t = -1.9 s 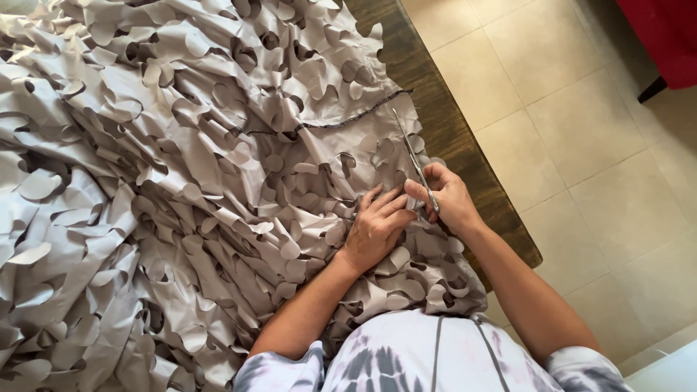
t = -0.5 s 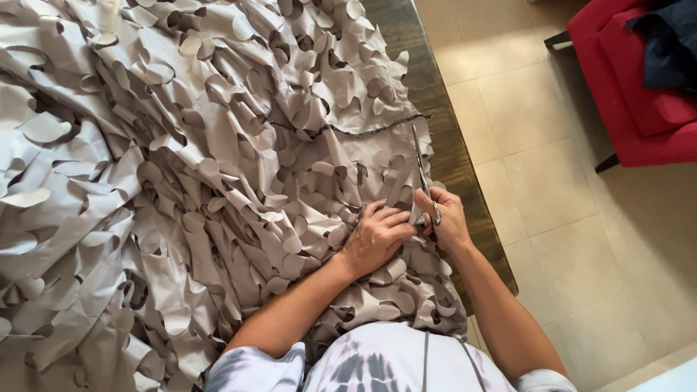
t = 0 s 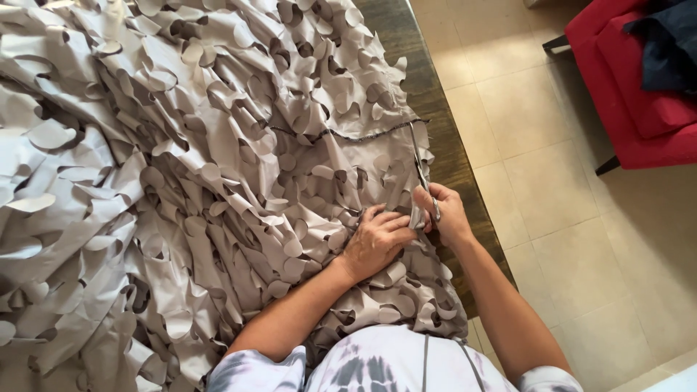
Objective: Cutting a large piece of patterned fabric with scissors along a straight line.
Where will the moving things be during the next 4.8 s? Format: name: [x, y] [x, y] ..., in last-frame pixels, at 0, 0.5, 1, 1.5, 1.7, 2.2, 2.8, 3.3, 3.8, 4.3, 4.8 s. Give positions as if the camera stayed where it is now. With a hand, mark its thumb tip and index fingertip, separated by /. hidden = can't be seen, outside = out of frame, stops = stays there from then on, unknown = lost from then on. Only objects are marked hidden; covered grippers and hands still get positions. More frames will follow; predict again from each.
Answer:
metal scissors: [421, 177] [421, 170] [422, 165] [420, 169] [421, 158] [420, 154] [420, 149] [420, 148] [418, 138] stops
right hand: [414, 188]/[418, 201] [412, 181]/[418, 195] [416, 176]/[416, 188] [412, 177]/[418, 192] [413, 164]/[416, 181] [409, 162]/[417, 179] [410, 156]/[416, 174] [409, 154]/[417, 171] [408, 146]/[419, 165] [419, 143]/[418, 164] [417, 153]/[425, 171]

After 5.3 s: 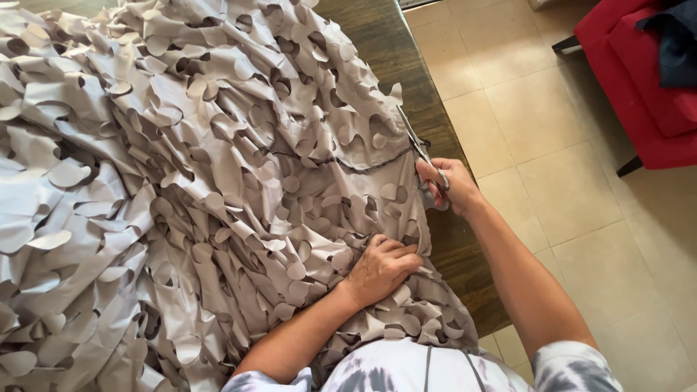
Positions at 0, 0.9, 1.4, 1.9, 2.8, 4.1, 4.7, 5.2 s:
metal scissors: [421, 152] [417, 144] [422, 149] [472, 162] [482, 160] [496, 191] [479, 192] [441, 163]
large gray fabric with petal cutouts: [223, 215] [222, 211] [222, 210] [230, 206] [208, 236] [241, 198] [231, 208] [212, 192]
left hand: [422, 268]/[415, 266] [420, 267]/[413, 267] [406, 258]/[403, 258] [411, 253]/[408, 231] [374, 289]/[362, 278] [378, 192]/[380, 141] [362, 159]/[363, 147] [368, 129]/[360, 112]
right hand: [414, 161]/[424, 181] [408, 154]/[419, 169] [412, 162]/[426, 180] [430, 194]/[471, 175] [459, 182]/[484, 173] [476, 220]/[496, 212] [454, 223]/[469, 213] [415, 184]/[432, 181]

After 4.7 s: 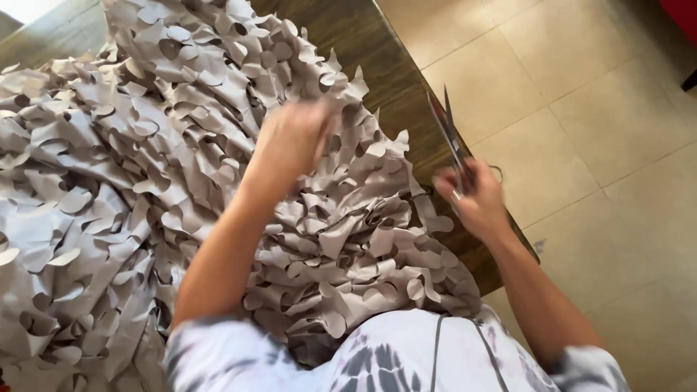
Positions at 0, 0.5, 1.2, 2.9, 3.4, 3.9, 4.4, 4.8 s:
metal scissors: [455, 147] [415, 125] [458, 130] [392, 223] [479, 185] [485, 174] [491, 193] [560, 182]
large gray fabric with petal cutouts: [207, 207] [200, 194] [188, 219] [196, 217] [245, 150] [262, 152] [268, 203] [261, 215]
left hand: [328, 137]/[327, 125] [341, 105]/[331, 90] [323, 105]/[320, 93] outside outside [370, 28]/[358, 6] [436, 266]/[445, 224] [434, 231]/[432, 226]
right hand: [433, 184]/[451, 171] [392, 152]/[410, 145] [411, 173]/[442, 155] [379, 263]/[388, 256] [453, 214]/[464, 210] [460, 200]/[477, 202] [460, 234]/[491, 218] [525, 209]/[552, 206]

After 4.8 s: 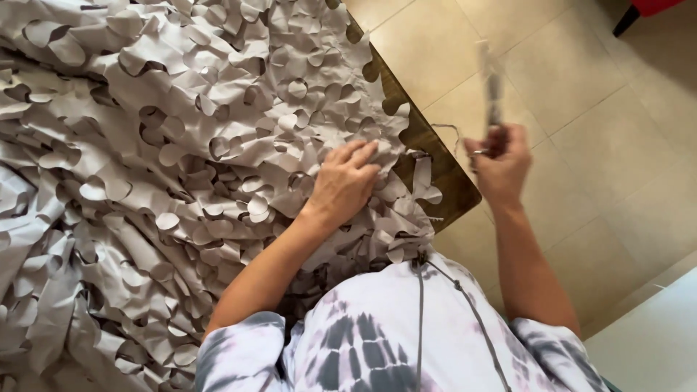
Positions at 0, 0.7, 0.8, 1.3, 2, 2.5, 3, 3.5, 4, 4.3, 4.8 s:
metal scissors: [493, 109] [458, 210] [442, 227] [447, 212] [425, 211] [452, 199] [428, 186] [426, 176] [426, 170] [422, 160] [429, 177]
large gray fabric with petal cutouts: [185, 169] [192, 174] [194, 171] [196, 160] [199, 158] [198, 157] [196, 158] [196, 176] [200, 188] [201, 191] [203, 194]
left hand: [379, 174]/[377, 169] [383, 156]/[387, 157] [385, 156]/[389, 155] [372, 149]/[378, 151] [380, 156]/[385, 158] [390, 169]/[392, 163] [396, 181]/[398, 172] [395, 175]/[399, 170] [392, 173]/[395, 172] stops
right hand: [464, 141]/[488, 135] [448, 241]/[433, 228] [441, 253]/[425, 245] [452, 226]/[427, 237] [436, 221]/[413, 238] [454, 220]/[439, 225] [424, 212]/[429, 219] [418, 198]/[427, 205] [424, 190]/[433, 203] [425, 183]/[429, 196] [430, 203]/[436, 211]

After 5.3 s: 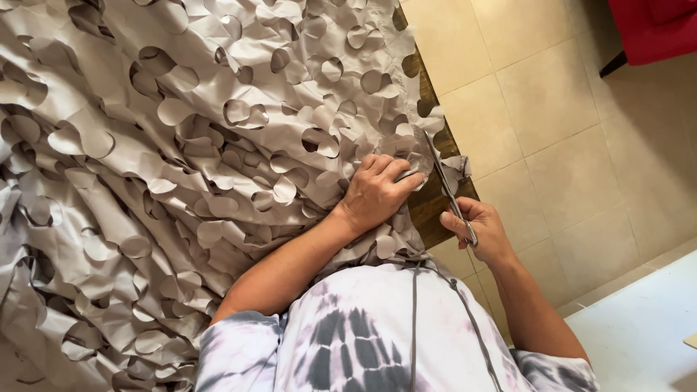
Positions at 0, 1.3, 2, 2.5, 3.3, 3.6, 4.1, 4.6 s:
metal scissors: [446, 187] [442, 170] [440, 160] [433, 147] [432, 149] [433, 150] [426, 136] [426, 128]
large gray fabric with petal cutouts: [203, 166] [202, 163] [202, 161] [196, 149] [196, 143] [197, 139] [189, 126] [184, 118]
right hand: [441, 216]/[449, 224] [438, 197]/[444, 205] [438, 186]/[443, 194] [428, 171]/[435, 183] [431, 173]/[432, 181] [427, 176]/[434, 186] [422, 158]/[429, 172] [419, 149]/[427, 165]

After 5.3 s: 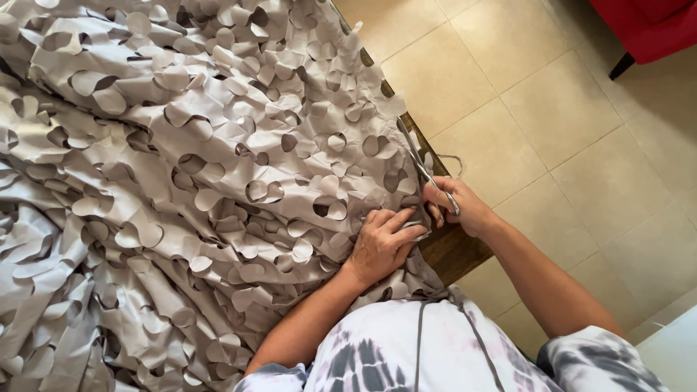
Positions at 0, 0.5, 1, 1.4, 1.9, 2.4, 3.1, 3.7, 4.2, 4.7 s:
metal scissors: [424, 171] [427, 179] [423, 172] [423, 173] [416, 163] [411, 156] [416, 165] [415, 165] [404, 158] [409, 164]
large gray fabric with petal cutouts: [209, 199] [210, 197] [203, 187] [202, 183] [198, 182] [196, 180] [198, 179] [196, 179] [197, 162] [204, 169]
left hand: [417, 234]/[423, 229] [415, 233]/[420, 228] [415, 232]/[420, 228] [415, 233]/[419, 229] [417, 235]/[420, 231] [416, 236]/[418, 233] [415, 235]/[419, 232] [414, 257]/[413, 232] [392, 163]/[365, 111] [396, 164]/[364, 112]
right hand: [423, 185]/[424, 200] [426, 194]/[433, 210] [418, 194]/[430, 203] [417, 195]/[430, 203] [410, 186]/[425, 193] [404, 175]/[418, 184] [411, 181]/[424, 197] [408, 187]/[424, 196] [389, 185]/[418, 184] [396, 192]/[419, 186]

